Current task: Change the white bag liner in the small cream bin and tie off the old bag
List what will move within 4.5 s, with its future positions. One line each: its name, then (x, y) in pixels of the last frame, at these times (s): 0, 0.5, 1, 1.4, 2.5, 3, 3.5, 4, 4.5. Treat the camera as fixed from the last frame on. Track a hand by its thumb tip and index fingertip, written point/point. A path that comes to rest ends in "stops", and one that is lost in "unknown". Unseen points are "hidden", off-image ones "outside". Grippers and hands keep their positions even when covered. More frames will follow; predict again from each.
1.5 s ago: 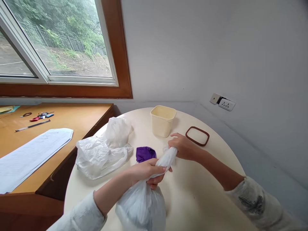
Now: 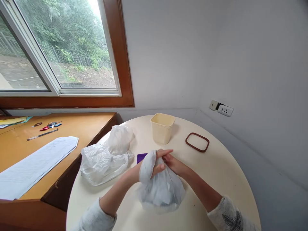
filled white plastic bag: (161, 186) (161, 163) (160, 158) (155, 163) (172, 168) (177, 128) (165, 129) stops
purple wrapper: (142, 158) (142, 158) (142, 158) (142, 158) (142, 158) (142, 158) (142, 158) (146, 151) (151, 116)
left hand: (167, 167)/(173, 150) (166, 159)/(164, 156) (162, 158)/(165, 155) (162, 162)/(162, 165) (160, 153)/(161, 155) (149, 153)/(150, 147) (146, 162)/(148, 150) (143, 156)/(146, 147) (143, 157)/(145, 147)

